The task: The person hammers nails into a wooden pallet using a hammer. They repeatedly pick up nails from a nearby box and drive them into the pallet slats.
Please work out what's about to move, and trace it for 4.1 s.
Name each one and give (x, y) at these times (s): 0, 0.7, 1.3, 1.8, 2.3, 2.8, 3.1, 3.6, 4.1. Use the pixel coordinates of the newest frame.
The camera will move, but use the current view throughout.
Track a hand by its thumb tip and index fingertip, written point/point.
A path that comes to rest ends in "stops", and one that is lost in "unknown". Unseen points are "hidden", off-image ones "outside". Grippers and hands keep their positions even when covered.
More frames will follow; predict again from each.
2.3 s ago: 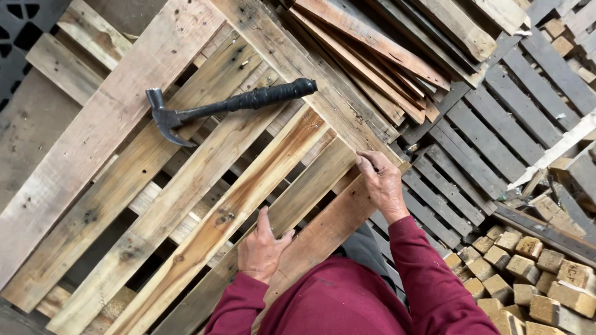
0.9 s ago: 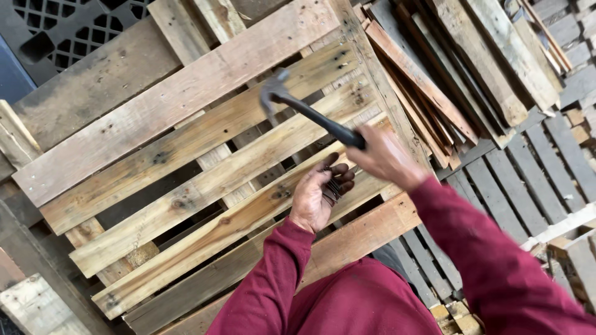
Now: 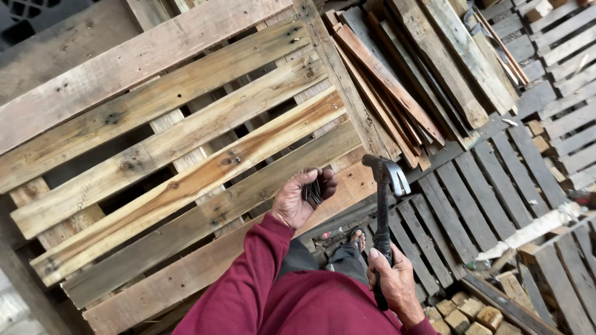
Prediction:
claw hammer with black handle: (383, 214) (388, 222) (403, 171) (397, 162) (382, 165) (396, 160) (579, 173) (419, 160) (376, 186)
handful of dark nails: (313, 192) (314, 138) (338, 137) (312, 131) (309, 128) (307, 126) (310, 126) (297, 118) (315, 152)
left hand: (312, 173)/(319, 172) (330, 133)/(327, 130) (348, 135)/(345, 131) (313, 120)/(317, 114) (312, 119)/(317, 114) (312, 118)/(313, 117) (313, 114)/(314, 115) (299, 112)/(309, 120) (315, 137)/(320, 127)
right hand: (372, 251)/(373, 256) (387, 257)/(384, 251) (392, 214)/(385, 215) (393, 193)/(386, 199) (383, 184)/(382, 196) (387, 186)/(389, 199) (574, 208)/(504, 177) (403, 193)/(397, 195) (375, 213)/(369, 222)

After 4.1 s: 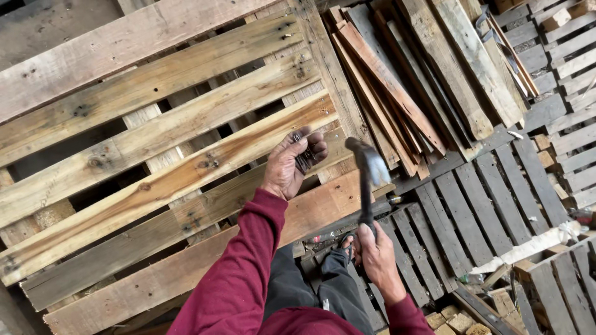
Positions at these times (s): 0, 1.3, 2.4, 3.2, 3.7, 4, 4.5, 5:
claw hammer with black handle: (366, 194) (373, 210) (380, 183) (455, 197) (537, 213) (405, 185) (391, 239) (379, 236)
handful of dark nails: (303, 154) (320, 147) (296, 138) (294, 137) (292, 135) (285, 133) (328, 191) (327, 196)
left hand: (304, 139)/(310, 128) (336, 150)/(334, 144) (301, 127)/(301, 124) (297, 126)/(297, 129) (297, 125)/(299, 126) (296, 123)/(297, 127) (334, 169)/(339, 169) (336, 175)/(338, 179)
right hand: (362, 224)/(356, 232) (363, 244)/(357, 244) (385, 215)/(385, 229) outside/(549, 222) (435, 234)/(419, 213) (395, 237)/(386, 240) (382, 276)/(377, 277) (376, 270)/(372, 272)

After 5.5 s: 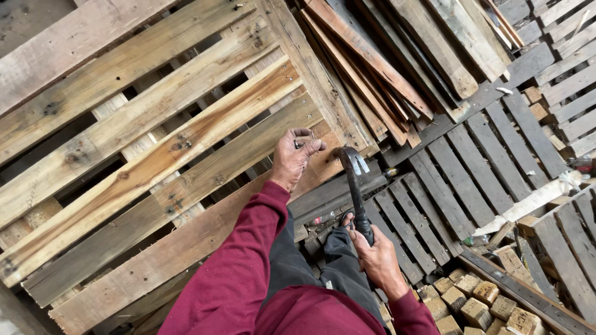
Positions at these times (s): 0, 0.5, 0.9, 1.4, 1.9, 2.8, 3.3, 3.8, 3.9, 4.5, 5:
claw hammer with black handle: (358, 200) (380, 190) (429, 161) (488, 126) (515, 146) (369, 171) (359, 176) (359, 185) (368, 179) (350, 208) (366, 192)
handful of dark nails: (301, 143) (323, 142) (319, 139) (281, 137) (287, 135) (292, 163) (300, 175) (296, 196) (297, 187) (307, 158) (315, 158)
left hand: (317, 141)/(311, 132) (335, 140)/(332, 133) (328, 134)/(328, 123) (286, 126)/(285, 129) (288, 121)/(289, 121) (284, 145)/(290, 142) (285, 154)/(301, 158) (291, 172)/(299, 184) (317, 192)/(318, 194) (319, 158)/(320, 150) (325, 158)/(325, 149)
right hand: (353, 234)/(354, 237) (370, 230)/(367, 233) (413, 217)/(397, 213) (464, 208)/(432, 195) (470, 191)/(444, 193) (368, 213)/(371, 217) (334, 221)/(339, 216) (332, 226)/(340, 217) (339, 219)/(348, 210) (345, 246)/(349, 238) (371, 226)/(367, 232)

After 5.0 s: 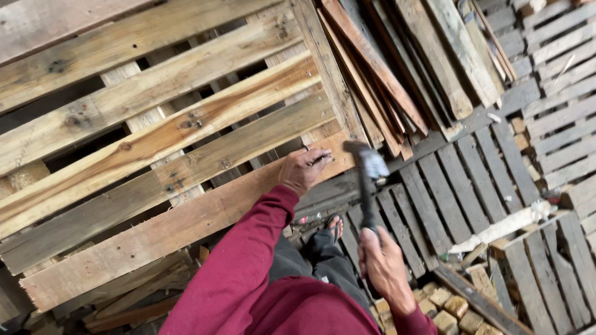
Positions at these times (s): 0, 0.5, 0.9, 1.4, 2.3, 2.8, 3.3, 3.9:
claw hammer with black handle: (366, 197) (381, 176) (365, 193) (363, 194) (336, 147) (246, 53) (182, 46) (70, 84)
handful of dark nails: (319, 159) (275, 136) (276, 133) (281, 135) (237, 138) (174, 160) (63, 154) outside
left hand: (328, 160)/(329, 151) (279, 129)/(277, 127) (279, 128)/(277, 125) (282, 128)/(280, 128) (235, 117)/(239, 123) (167, 136)/(178, 138) (44, 140)/(65, 141) outside
right hand: (368, 231)/(362, 237) (388, 211)/(380, 221) (376, 212)/(375, 225) (366, 211)/(366, 227) (326, 171)/(329, 179) (254, 81)/(264, 88) (198, 80)/(210, 95) (88, 123)/(106, 128)

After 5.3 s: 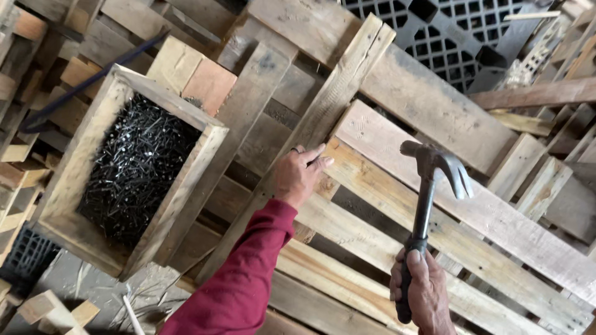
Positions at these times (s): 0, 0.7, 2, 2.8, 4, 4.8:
claw hammer with black handle: (424, 212) (357, 240) (362, 202) (562, 291) (460, 194) (392, 204)
handful of dark nails: (311, 161) (296, 172) (307, 160) (289, 161) (291, 176) (313, 167)
left hand: (328, 158)/(321, 145) (306, 172)/(302, 164) (321, 154)/(320, 151) (296, 151)/(295, 148) (293, 163)/(301, 160) (322, 158)/(322, 151)
right hand: (411, 248)/(398, 257) (355, 274)/(350, 278) (380, 233)/(379, 246) (416, 246)/(409, 228) (421, 240)/(403, 236) (394, 245)/(386, 249)

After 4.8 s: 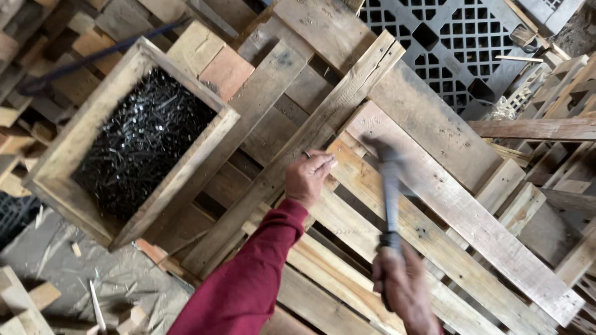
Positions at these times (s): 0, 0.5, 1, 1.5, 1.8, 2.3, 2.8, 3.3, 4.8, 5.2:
claw hammer with black handle: (391, 209) (398, 193) (454, 198) (417, 220) (354, 270) (342, 258) (342, 260) (341, 236) (335, 260) (446, 316)
handful of dark nails: (319, 167) (286, 153) (287, 151) (290, 151) (290, 180) (289, 209) (300, 183) (304, 190) (276, 192) (279, 185)
left hand: (328, 159)/(329, 153) (292, 150)/(289, 146) (291, 144)/(287, 141) (287, 135)/(295, 137) (284, 163)/(292, 157) (294, 192)/(294, 193) (311, 178)/(312, 172) (315, 184)/(315, 179) (294, 190)/(288, 186) (296, 185)/(288, 183)
right hand: (390, 248)/(381, 252) (398, 236)/(388, 245) (417, 245)/(411, 254) (393, 266)/(383, 273) (347, 294)/(344, 300) (332, 284)/(330, 289) (335, 283)/(330, 292) (338, 271)/(335, 280) (325, 284)/(321, 292) (390, 306)/(373, 298)

